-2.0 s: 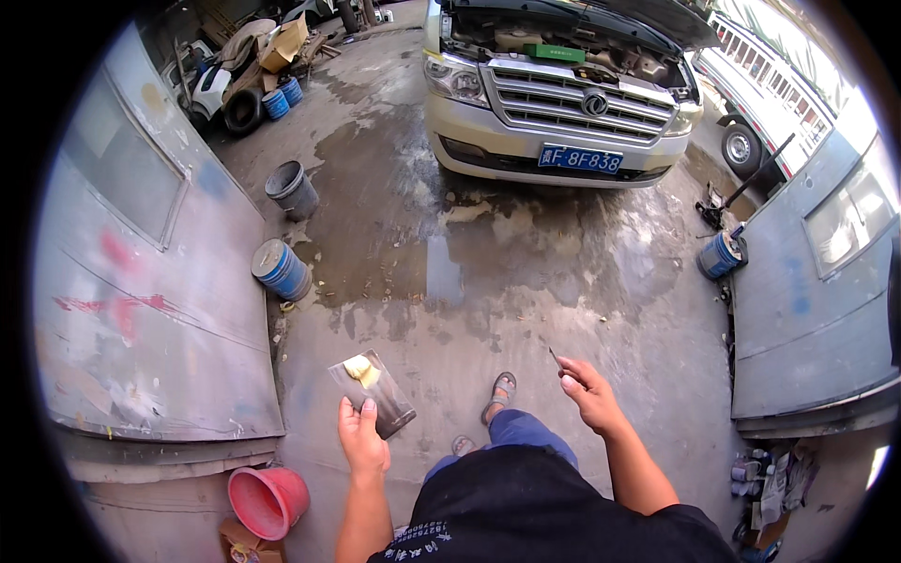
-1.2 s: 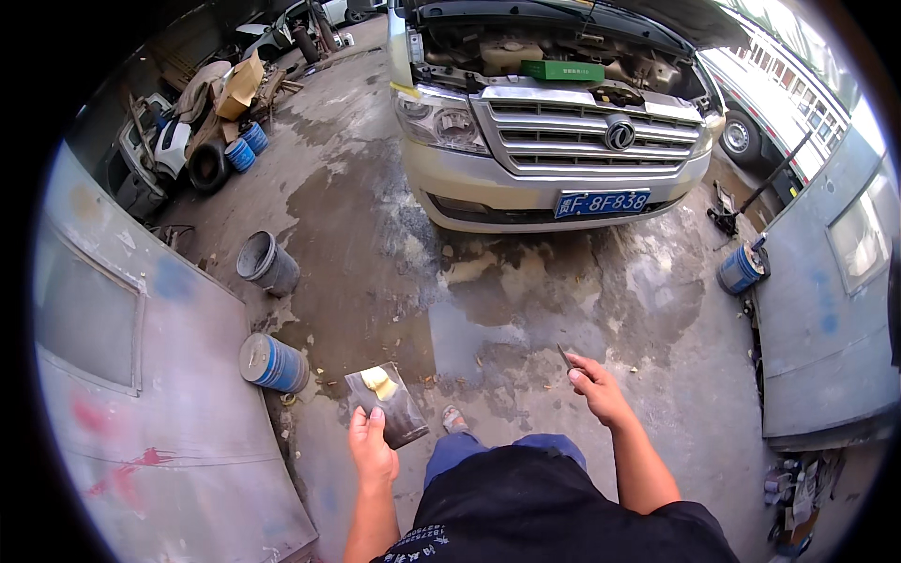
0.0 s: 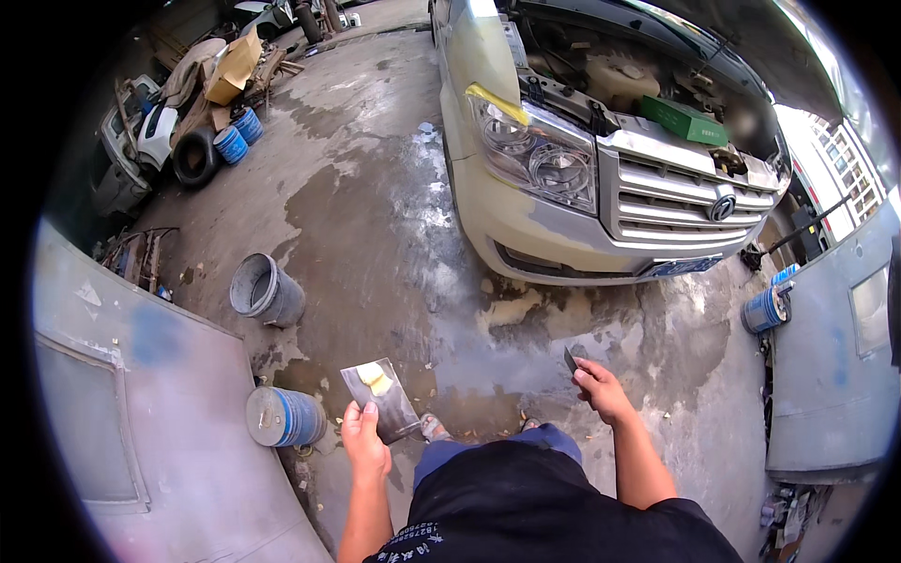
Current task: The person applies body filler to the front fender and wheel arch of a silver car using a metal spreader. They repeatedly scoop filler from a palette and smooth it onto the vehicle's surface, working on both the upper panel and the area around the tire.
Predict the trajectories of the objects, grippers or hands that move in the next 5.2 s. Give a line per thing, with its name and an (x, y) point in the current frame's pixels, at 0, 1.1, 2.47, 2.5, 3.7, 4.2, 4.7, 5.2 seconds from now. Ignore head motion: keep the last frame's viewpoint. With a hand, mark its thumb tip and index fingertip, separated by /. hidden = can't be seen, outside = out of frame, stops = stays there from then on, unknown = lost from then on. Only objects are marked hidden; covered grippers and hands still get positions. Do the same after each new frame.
metal palette with yellow filler: (381, 400) (341, 206) (342, 127) (344, 127) (376, 108) (403, 127) (430, 114) (439, 118)
dark metal spreader: (572, 363) (478, 242) (375, 118) (376, 113) (398, 120) (417, 135) (427, 144) (427, 144)
left hand: (370, 404)/(373, 396) (332, 206)/(337, 203) (336, 123)/(347, 125) (339, 122)/(350, 125) (379, 103)/(382, 111) (405, 122)/(408, 126) (427, 110)/(433, 109) (435, 115)/(440, 112)
right hand: (576, 374)/(573, 362) (478, 243)/(480, 244) (383, 111)/(383, 118) (384, 106)/(383, 113) (406, 127)/(403, 132) (410, 131)/(428, 141) (417, 144)/(432, 144) (420, 148)/(430, 141)

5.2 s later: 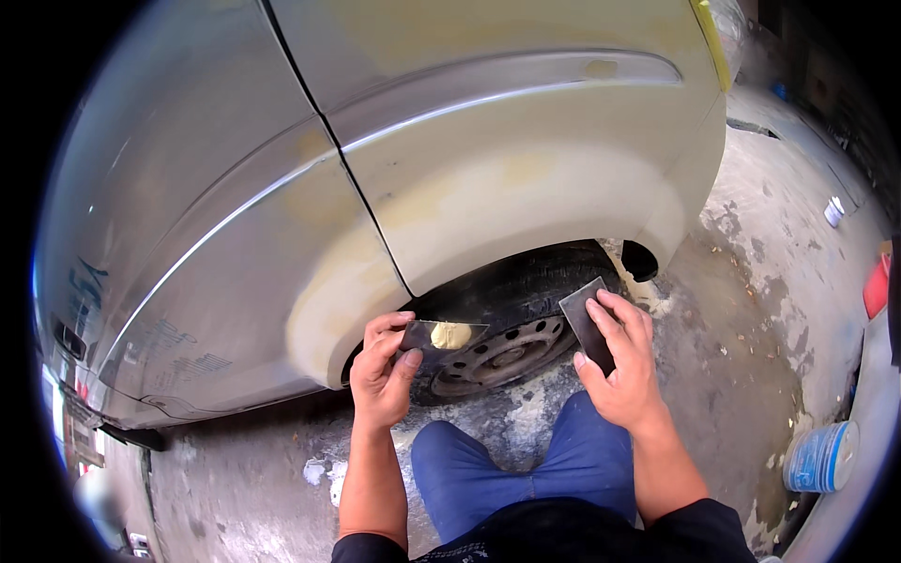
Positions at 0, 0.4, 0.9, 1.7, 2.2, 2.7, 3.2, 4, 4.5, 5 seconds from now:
metal palette with yellow filler: (442, 336) (478, 428) (481, 448) (480, 448) (481, 448) (482, 450) (484, 453) (419, 401) (398, 419) (391, 414)
dark metal spreader: (590, 324) (563, 312) (524, 283) (519, 282) (530, 286) (531, 284) (513, 280) (510, 387) (502, 279) (525, 282)
left hand: (420, 356)/(417, 335) (465, 430)/(470, 417) (475, 450)/(477, 440) (473, 450)/(475, 440) (474, 450)/(476, 440) (475, 452)/(477, 441) (476, 455)/(478, 444) (412, 417)/(394, 386) (394, 434)/(378, 407) (387, 428)/(372, 398)
right hand: (586, 358)/(591, 308) (560, 349)/(554, 300) (523, 323)/(506, 274) (515, 325)/(499, 273) (525, 324)/(506, 275) (526, 319)/(508, 275) (509, 319)/(491, 272) (527, 415)/(503, 386) (482, 312)/(493, 253) (499, 315)/(517, 258)

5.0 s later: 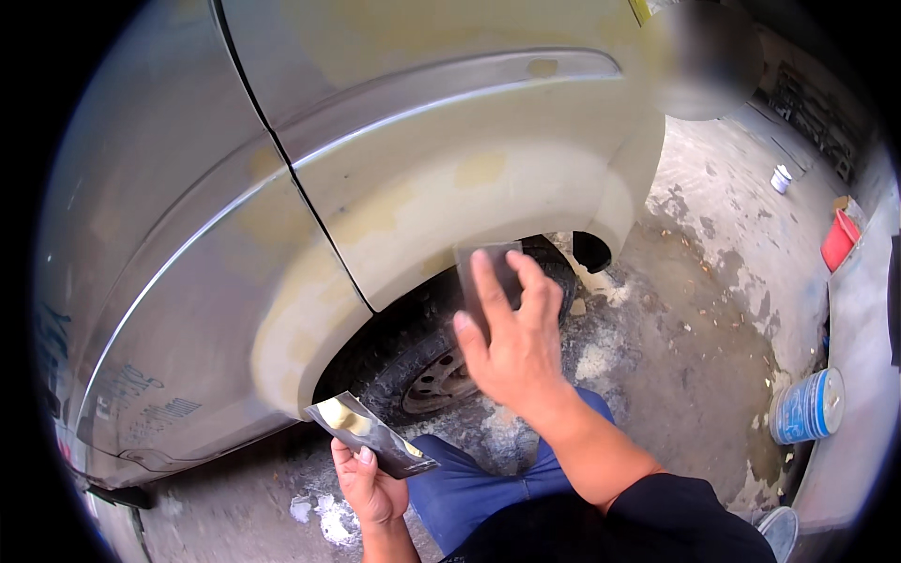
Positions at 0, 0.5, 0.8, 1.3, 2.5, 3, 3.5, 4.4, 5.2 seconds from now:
metal palette with yellow filler: (370, 435) (372, 429) (382, 407) (388, 392) (485, 445) (470, 429) (476, 449) (223, 442) (206, 370)
dark metal spreader: (487, 283) (461, 322) (470, 428) (473, 389) (530, 327) (333, 523) (336, 516) (539, 371) (526, 378)
left hand: (370, 450)/(349, 422) (374, 445)/(352, 416) (382, 429)/(361, 400) (396, 428)/(368, 401) (479, 450)/(478, 440) (472, 454)/(471, 443) (470, 456)/(468, 445) (220, 451)/(214, 430) (188, 382)/(190, 356)
right hand: (465, 320)/(477, 259) (455, 366)/(450, 309) (492, 458)/(460, 423) (488, 433)/(465, 405) (538, 366)/(525, 316) outside/(328, 520) outside/(320, 527) (550, 396)/(532, 363) (537, 397)/(520, 373)

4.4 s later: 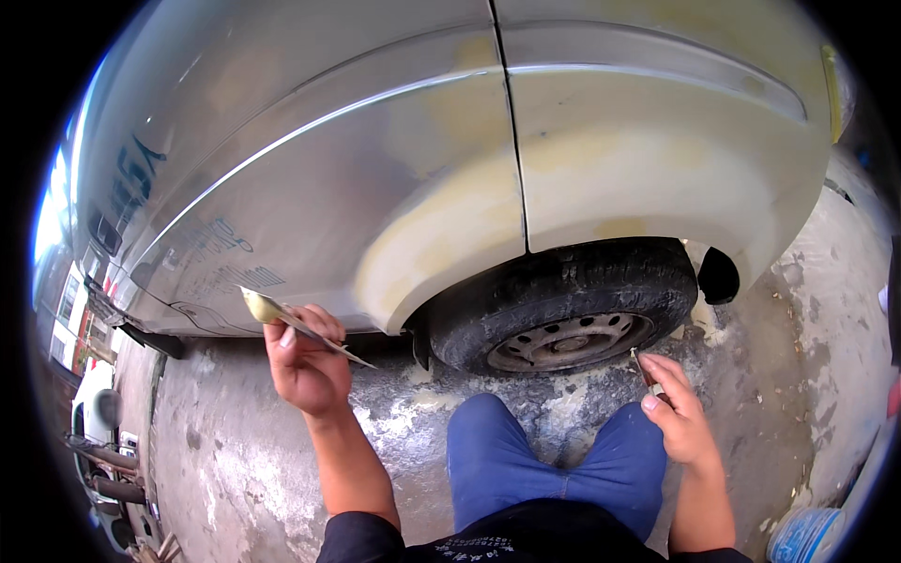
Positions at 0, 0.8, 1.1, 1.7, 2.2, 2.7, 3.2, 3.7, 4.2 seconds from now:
metal palette with yellow filler: (300, 325) (309, 248) (304, 249) (312, 254) (321, 246) (444, 322) (424, 301) (313, 272) (252, 211)
dark metal spreader: (646, 374) (624, 376) (605, 369) (543, 363) (550, 353) (487, 394) (500, 395) (521, 352) (510, 283)
left hand: (292, 332)/(294, 310) (284, 253)/(297, 228) (283, 257)/(297, 237) (289, 268)/(300, 231) (299, 260)/(303, 231) (423, 343)/(430, 316) (403, 329)/(402, 295) (299, 301)/(283, 274) (233, 229)/(232, 206)
right hand: (646, 403)/(642, 364) (627, 399)/(620, 368) (615, 392)/(602, 363) (548, 394)/(544, 347) (540, 398)/(554, 345) (475, 435)/(483, 390) (487, 433)/(477, 406) (500, 390)/(502, 357) (501, 322)/(494, 277)

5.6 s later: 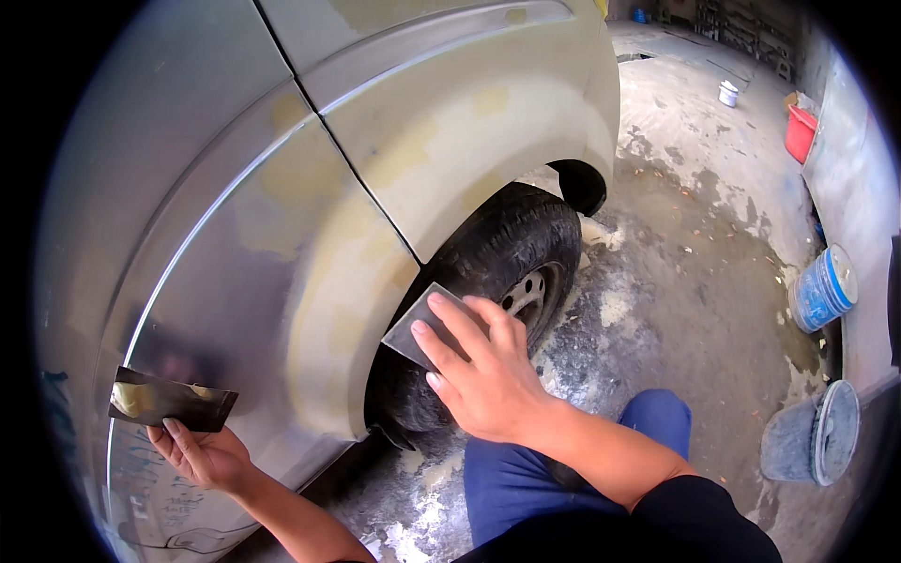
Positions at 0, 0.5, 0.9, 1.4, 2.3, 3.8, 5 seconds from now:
metal palette with yellow filler: (170, 401) (295, 415) (180, 413) (178, 416) (181, 409) (436, 354) (483, 345)
dark metal spreader: (431, 331) (432, 376) (441, 294) (440, 314) (409, 338) (541, 347) (661, 228)
left hand: (169, 427)/(155, 404) (276, 440)/(258, 411) (172, 432)/(155, 409) (172, 437)/(155, 412) (174, 431)/(157, 404) (442, 397)/(416, 370) (468, 356)/(468, 343)
right hand: (439, 377)/(420, 328) (451, 419)/(432, 377) (427, 330)/(434, 274) (424, 352)/(433, 293) (394, 370)/(403, 311) (555, 385)/(536, 363) (678, 241)/(654, 226)

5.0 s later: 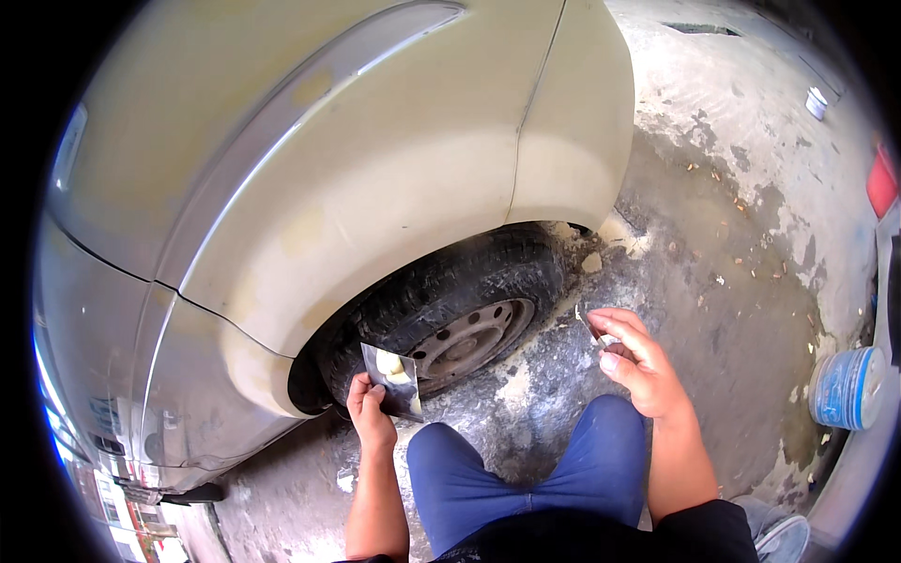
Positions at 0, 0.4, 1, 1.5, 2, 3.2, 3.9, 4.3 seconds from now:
metal palette with yellow filler: (393, 381) (394, 370) (394, 373) (399, 375) (400, 376) (394, 375) (330, 398) (304, 409)
dark metal spreader: (594, 331) (540, 315) (421, 297) (376, 277) (372, 285) (361, 280) (382, 444) (403, 269)
left hand: (376, 389)/(379, 378) (377, 380)/(378, 367) (377, 381)/(379, 371) (380, 382)/(382, 371) (381, 381)/(382, 370) (378, 381)/(379, 369) (337, 423)/(326, 400) (305, 427)/(286, 401)
right hand: (603, 360)/(592, 320) (542, 347)/(535, 303) (432, 340)/(406, 294) (387, 324)/(355, 284) (384, 331)/(352, 292) (376, 335)/(346, 285) (405, 484)/(365, 465) (408, 312)/(382, 259)

